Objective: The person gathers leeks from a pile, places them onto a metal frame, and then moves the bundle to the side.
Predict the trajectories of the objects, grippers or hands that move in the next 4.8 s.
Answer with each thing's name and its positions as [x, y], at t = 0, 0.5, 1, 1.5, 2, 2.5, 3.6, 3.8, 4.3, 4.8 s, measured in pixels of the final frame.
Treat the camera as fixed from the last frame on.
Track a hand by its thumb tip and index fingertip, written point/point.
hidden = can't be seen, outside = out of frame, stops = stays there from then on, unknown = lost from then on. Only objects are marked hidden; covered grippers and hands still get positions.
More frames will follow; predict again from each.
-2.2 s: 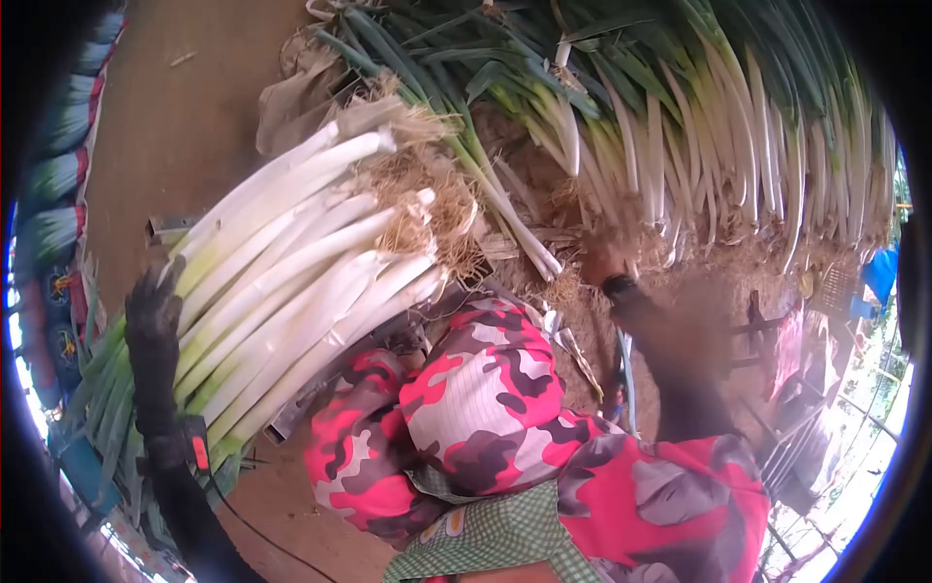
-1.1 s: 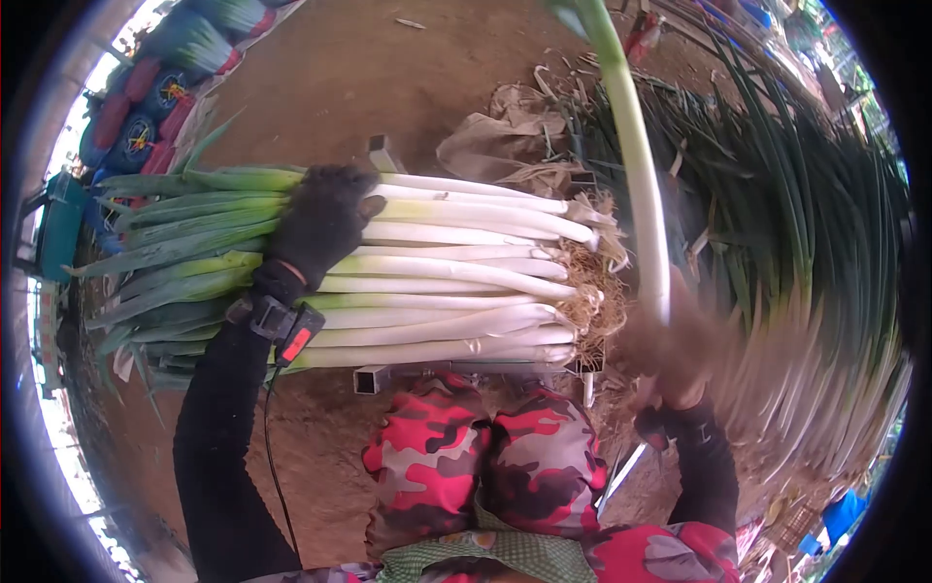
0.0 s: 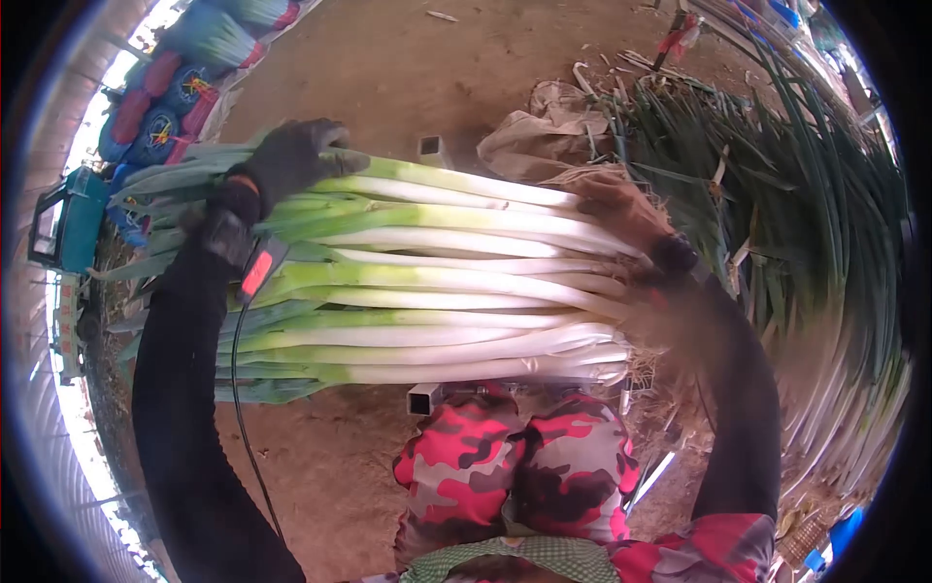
leek with white stalk and green leaves: [400, 172] [383, 180] [375, 193] [406, 189] [404, 185] [415, 166] [404, 158] stops
left hand: [347, 157]/[336, 143] [228, 173]/[237, 157] [203, 216]/[215, 194] [227, 181]/[246, 165] [164, 199]/[168, 190] [374, 237]/[386, 188] [379, 238]/[385, 206] [379, 278]/[383, 237] [383, 256]/[392, 215] [378, 257]/[395, 215]
right hand: [584, 206]/[580, 200] [599, 215]/[603, 208] [608, 222]/[600, 197] [615, 230]/[605, 206] [618, 239]/[606, 224] [599, 256]/[604, 215] [597, 276]/[590, 250] [601, 299]/[595, 257] [684, 364]/[691, 352] [707, 304]/[722, 296]

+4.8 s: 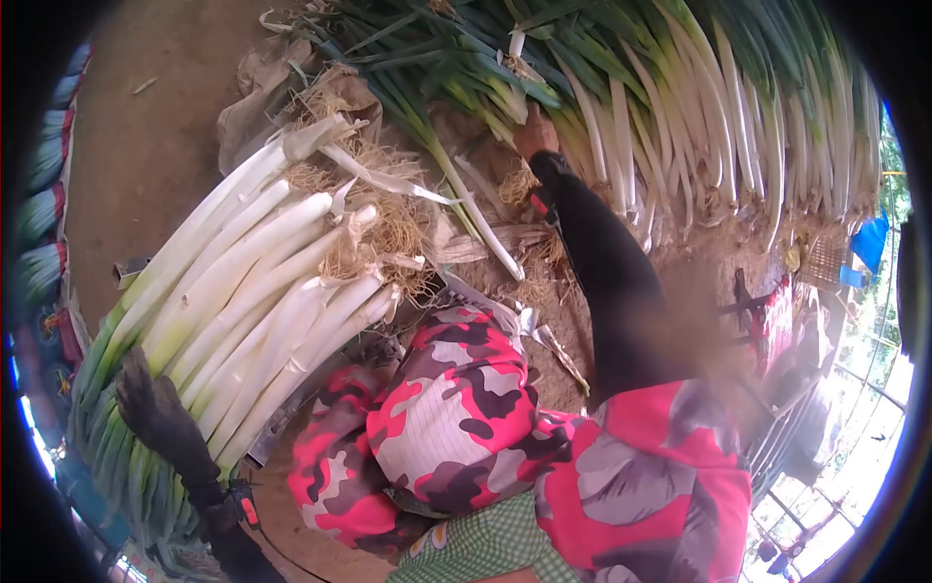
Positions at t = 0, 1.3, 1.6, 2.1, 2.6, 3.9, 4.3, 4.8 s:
leek with white stalk and green leaves: [510, 96] hidden [182, 532] [251, 414] [152, 326] [200, 290] stops
left hand: [156, 379]/[134, 350] [158, 396]/[128, 384] [160, 402]/[124, 388] [151, 405]/[171, 372] [113, 432]/[98, 417] [122, 386]/[105, 358] stops

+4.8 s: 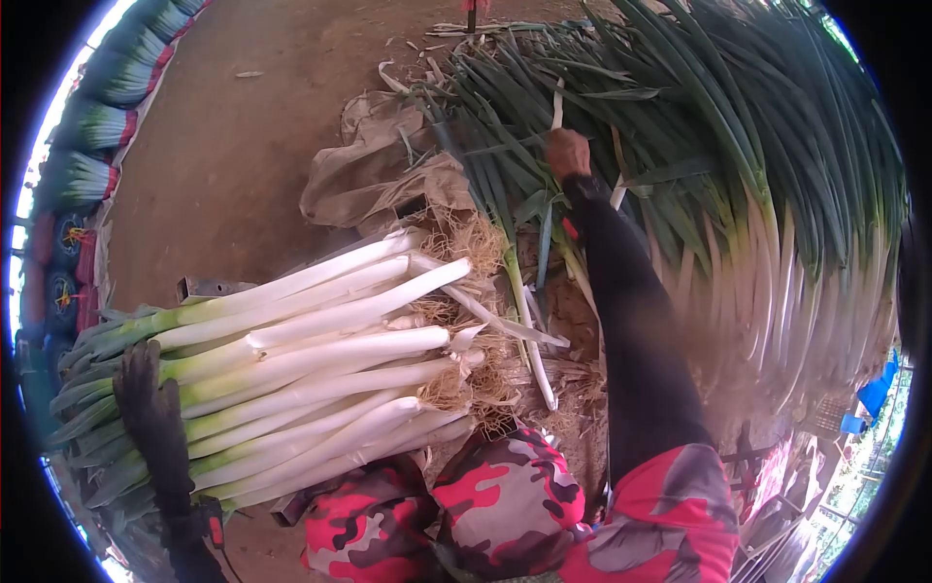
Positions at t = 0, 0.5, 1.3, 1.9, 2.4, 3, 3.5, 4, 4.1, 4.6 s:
leek with white stalk and green leaves: [558, 96] [541, 187] [349, 258] [170, 352] [198, 324] [196, 323] [197, 340] [199, 339] [198, 342] [211, 325]
left hand: [162, 387]/[149, 346] [160, 381]/[146, 345] [171, 379]/[156, 351] [162, 382]/[155, 366] [197, 353]/[182, 316] [175, 371]/[165, 338] [190, 363]/[177, 336] [194, 354]/[172, 325] [192, 367]/[174, 339] [187, 346]/[177, 316]
right hand: [546, 144]/[547, 146] [578, 335]/[583, 320] [555, 280]/[561, 260] [291, 273]/[248, 266] [328, 301]/[292, 298] [374, 304]/[351, 273] [343, 324]/[320, 284] [299, 370]/[261, 340] [301, 374]/[262, 344] [333, 334]/[321, 285]

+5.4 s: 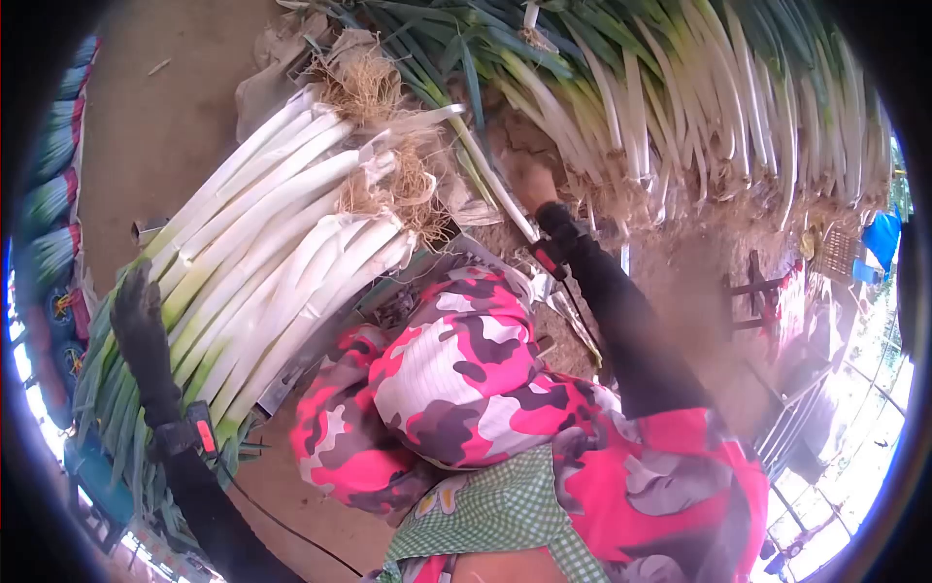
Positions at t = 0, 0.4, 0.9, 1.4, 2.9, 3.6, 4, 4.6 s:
leek with white stalk and green leaves: [463, 136] [452, 132] [497, 414] [190, 425] hidden hidden hidden hidden
leek with white stalk and green leaves: [527, 80] [527, 80] hidden hidden [523, 66] [575, 266] [163, 389] [222, 316]
left hand: [151, 290]/[141, 264] [148, 295]/[131, 270] [299, 478]/[280, 343] [169, 479]/[149, 461] [339, 378]/[336, 362] [523, 468]/[561, 484] [150, 521]/[129, 530] [191, 377]/[173, 357]
right hand: [503, 176]/[509, 165] [510, 218]/[511, 205] [667, 526]/[665, 423] [406, 353]/[331, 372] [560, 133]/[565, 118] [674, 483]/[636, 439] [547, 407]/[475, 437] [385, 262]/[326, 246]

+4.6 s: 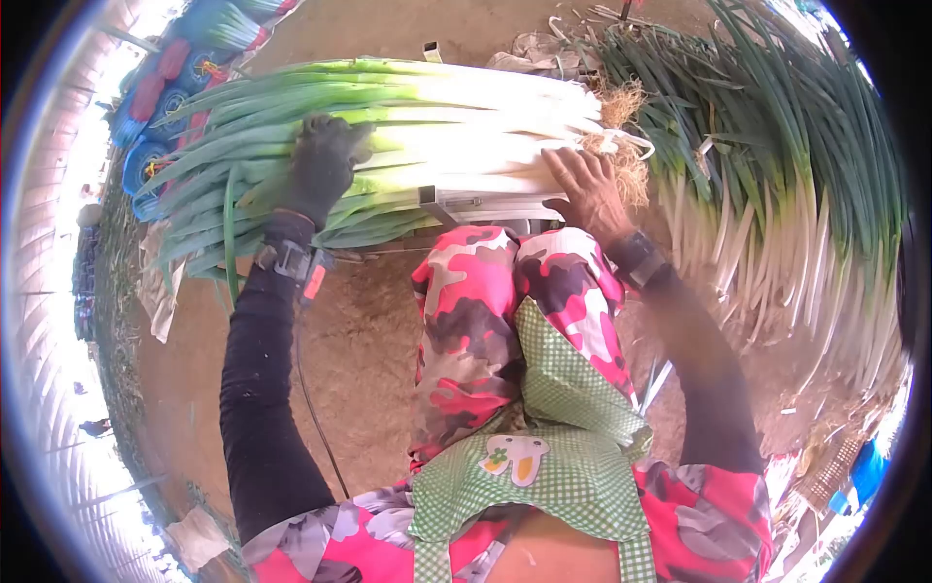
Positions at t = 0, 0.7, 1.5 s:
left hand: [361, 151]/[370, 126] [394, 179]/[374, 152] [218, 236]/[217, 204]
right hand: [557, 195]/[547, 150] [533, 181]/[531, 142] [543, 182]/[537, 148]

